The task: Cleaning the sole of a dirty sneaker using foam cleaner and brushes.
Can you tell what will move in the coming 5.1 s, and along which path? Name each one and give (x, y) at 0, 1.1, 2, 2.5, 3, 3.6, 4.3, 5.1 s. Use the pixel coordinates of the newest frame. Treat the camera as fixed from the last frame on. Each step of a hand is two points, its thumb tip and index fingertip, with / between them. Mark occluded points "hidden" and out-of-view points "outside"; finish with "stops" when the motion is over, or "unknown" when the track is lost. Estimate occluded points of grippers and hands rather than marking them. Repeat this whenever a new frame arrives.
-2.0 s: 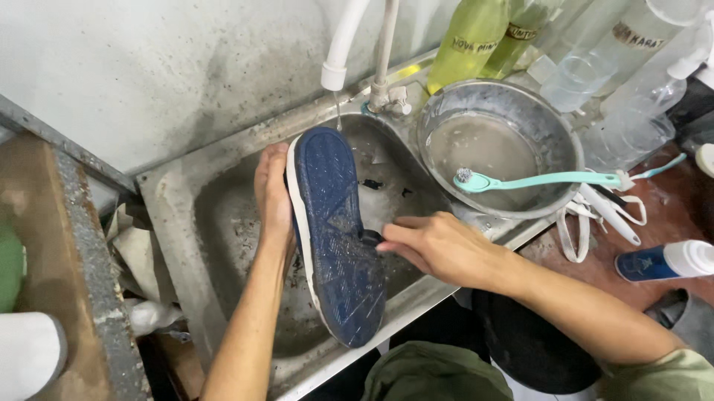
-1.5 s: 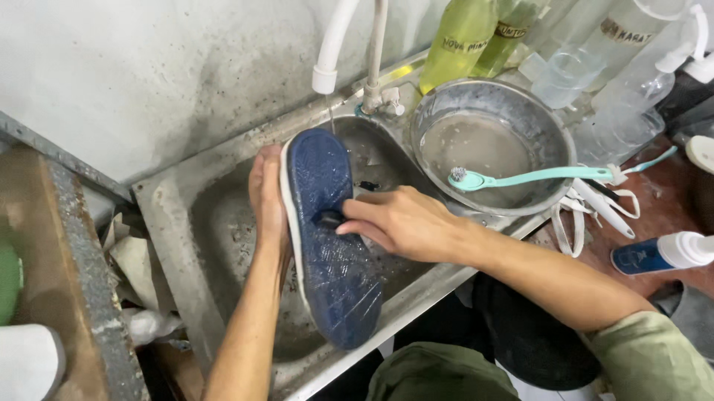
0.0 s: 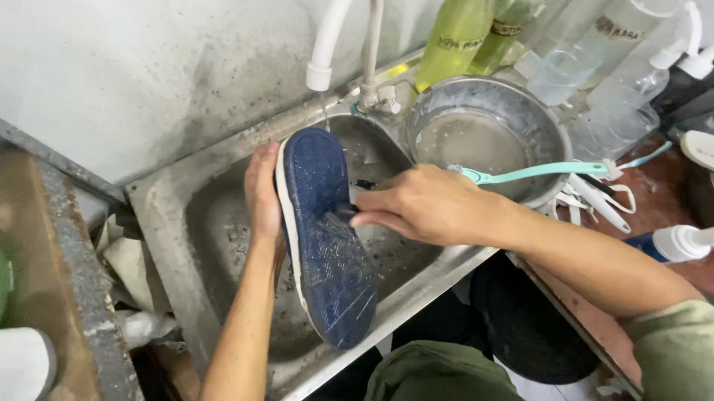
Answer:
navy sneaker with white trim: (325, 235) (316, 147) (307, 170) (319, 227) stops
black scrub brush: (351, 212) (501, 138) (499, 148) (497, 144) (459, 140) (446, 86) (363, 150) (358, 130)
left hand: (277, 152)/(291, 162) (239, 73)/(249, 81) (228, 97)/(233, 90) (248, 146)/(264, 146) (243, 149)/(259, 153) (248, 148)/(259, 142) (250, 154)/(255, 156) (250, 155)/(256, 158)
right hand: (360, 226)/(365, 224) (496, 152)/(490, 145) (506, 160)/(504, 155) (501, 156)/(502, 152) (460, 153)/(458, 145) (458, 93)/(455, 91) (335, 187)/(345, 185) (332, 186)/(343, 182)

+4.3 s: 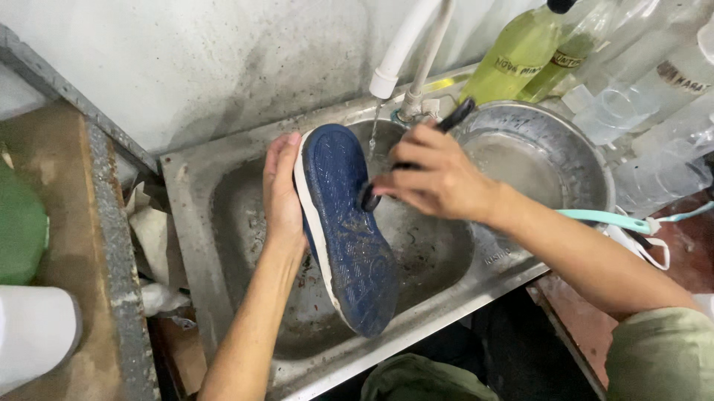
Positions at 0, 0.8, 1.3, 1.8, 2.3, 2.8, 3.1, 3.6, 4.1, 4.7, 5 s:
navy sneaker with white trim: (344, 228) (344, 230) (342, 228) (337, 226) (345, 228) (337, 163) (349, 139) (343, 148) (341, 149) (339, 158) (347, 172)
black scrub brush: (411, 162) (411, 142) (398, 193) (356, 258) (353, 208) (450, 170) (380, 153) (378, 170) (371, 167) (374, 163) (372, 170)
left hand: (294, 146)/(297, 148) (293, 146)/(297, 150) (289, 145)/(296, 148) (287, 145)/(294, 149) (297, 144)/(302, 147) (281, 91)/(278, 102) (314, 64)/(301, 79) (321, 96)/(305, 104) (314, 107)/(299, 114) (301, 113)/(289, 119) (312, 121)/(302, 130)
right hand: (375, 194)/(385, 193) (374, 193)/(385, 190) (386, 214)/(381, 218) (372, 276)/(374, 274) (366, 224)/(363, 213) (442, 181)/(435, 172) (387, 166)/(384, 163) (378, 179)/(382, 184) (371, 182)/(373, 185) (374, 170)/(376, 176) (376, 179)/(378, 184)

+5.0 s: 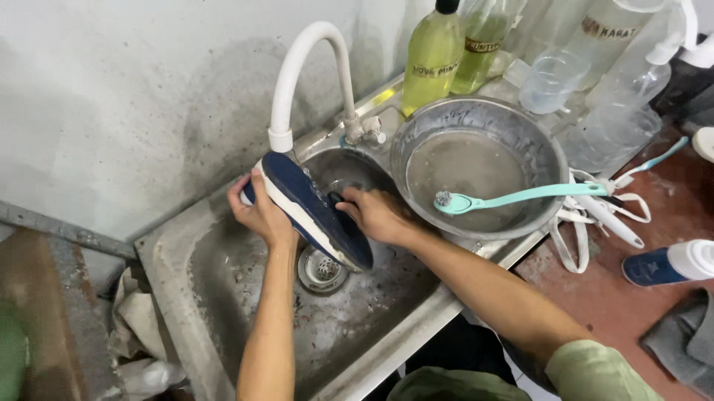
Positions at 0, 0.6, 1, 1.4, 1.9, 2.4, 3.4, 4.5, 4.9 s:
navy sneaker with white trim: (310, 211) (299, 191) (297, 187) (293, 187) (292, 192) (296, 193) (293, 193) (302, 187) (302, 191)
black scrub brush: (337, 200) (335, 201) (333, 200) (337, 196) (336, 201) (323, 203) (322, 200) (331, 198) (340, 192)
left hand: (263, 174)/(258, 184) (268, 152)/(254, 155) (262, 152)/(251, 156) (251, 155)/(241, 159) (248, 164)/(239, 167) (258, 159)/(250, 162) (246, 165)/(238, 168) (262, 154)/(253, 156) (264, 158)/(255, 161)
right hand: (341, 208)/(347, 211) (333, 208)/(340, 209) (333, 211)/(340, 214) (339, 207)/(338, 200) (339, 204)/(335, 200) (326, 220)/(331, 218) (323, 211)/(333, 216) (332, 209)/(344, 216) (340, 202)/(353, 211)

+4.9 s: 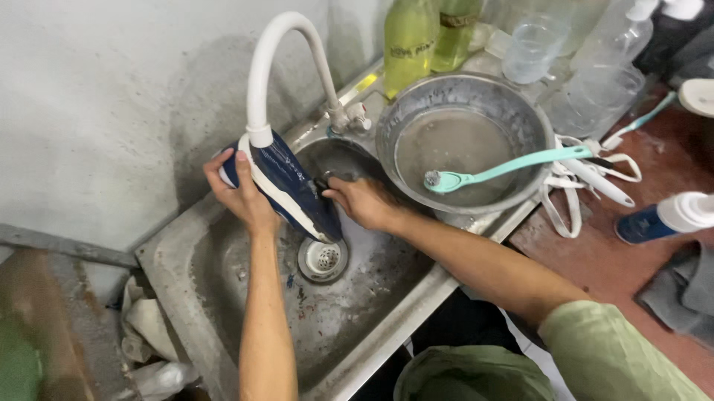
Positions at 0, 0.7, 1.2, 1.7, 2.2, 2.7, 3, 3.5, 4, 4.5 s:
navy sneaker with white trim: (284, 187) (287, 191) (288, 192) (290, 190) (291, 187) (297, 192) (295, 188) (286, 215) (306, 253) (317, 253)
black scrub brush: (324, 185) (333, 172) (312, 181) (328, 180) (312, 189) (328, 175) (334, 174) (337, 178) (344, 190) (345, 190)
left hand: (242, 159)/(234, 163) (240, 167)/(234, 168) (245, 166)/(236, 168) (241, 164)/(234, 166) (244, 160)/(238, 162) (245, 167)/(241, 169) (242, 158)/(240, 159) (211, 181)/(219, 184) (217, 192)/(244, 183) (243, 191)/(265, 184)
right hand: (324, 194)/(339, 203) (332, 178)/(347, 192) (316, 191)/(330, 200) (323, 190)/(339, 200) (313, 197)/(325, 199) (324, 180)/(334, 189) (332, 181)/(344, 191) (327, 188)/(334, 187) (335, 204)/(336, 193) (335, 216)/(334, 198)

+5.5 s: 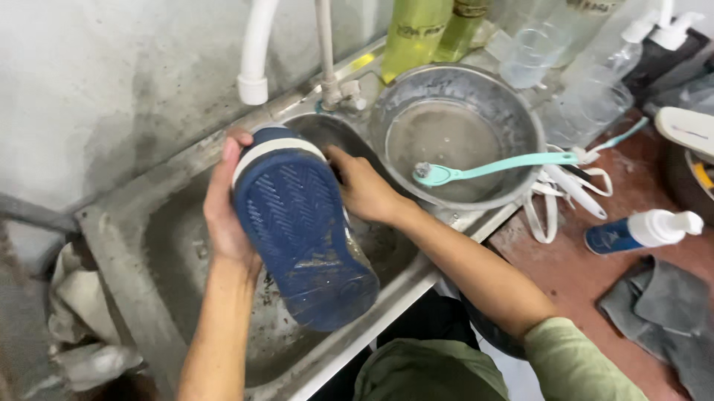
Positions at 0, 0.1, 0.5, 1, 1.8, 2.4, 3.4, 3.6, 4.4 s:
navy sneaker with white trim: (301, 231) (302, 230) (301, 227) (301, 228) (300, 222) (297, 227) (233, 214) (223, 208) (257, 218)
black scrub brush: (334, 169) (338, 168) (452, 109) (467, 77) (428, 126) (471, 113) (375, 112) (383, 113) (535, 60)
teal long-handled brush: (498, 166) (498, 166) (498, 166) (498, 166) (498, 166) (498, 166) (498, 166) (498, 166) (505, 48)
left hand: (230, 147)/(252, 143) (230, 146)/(250, 142) (229, 145)/(250, 146) (230, 144)/(251, 145) (229, 148)/(241, 149) (236, 132)/(253, 129) (135, 129)/(143, 136) (109, 131)/(114, 138) (176, 128)/(177, 136)
right hand: (314, 185)/(316, 172) (329, 177)/(322, 171) (473, 122)/(463, 105) (467, 93)/(469, 88) (428, 137)/(423, 126) (456, 126)/(459, 119) (364, 126)/(365, 119) (369, 137)/(373, 121) (524, 79)/(530, 79)

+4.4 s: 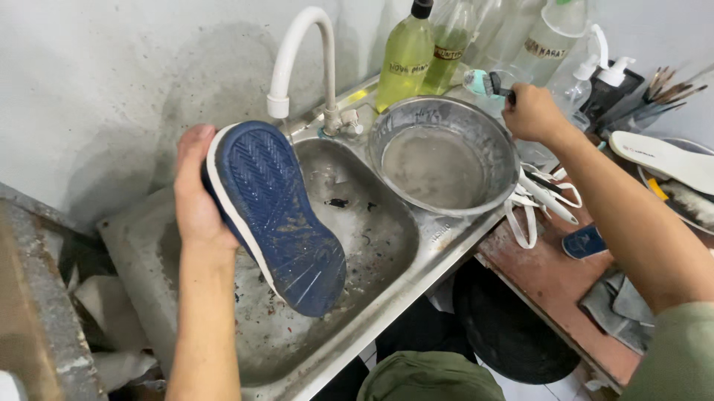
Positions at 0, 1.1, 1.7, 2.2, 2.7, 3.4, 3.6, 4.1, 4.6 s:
navy sneaker with white trim: (274, 217) (193, 211) (147, 212) (150, 212) (122, 212) (76, 205) (78, 205) (72, 202) (68, 195)
black scrub brush: (505, 92) (475, 71) (376, 181) (403, 151) (391, 148) (380, 149) (369, 144) (378, 136) (412, 203)
teal long-handled brush: (480, 82) (481, 152) stops
round metal basin: (443, 155) (423, 158) (317, 170) (311, 166) (298, 174) (312, 213) (291, 197) (295, 170) (344, 151)
left hand: (212, 137)/(212, 145) (72, 128)/(80, 138) outside outside outside outside outside (41, 228)/(46, 187) outside
right hand: (498, 108)/(503, 108) (467, 104)/(479, 92) (389, 200)/(370, 197) (385, 173)/(399, 174) (373, 175)/(387, 172) (363, 187)/(380, 176) (351, 182)/(367, 172) (359, 162)/(373, 156) (394, 215)/(408, 218)

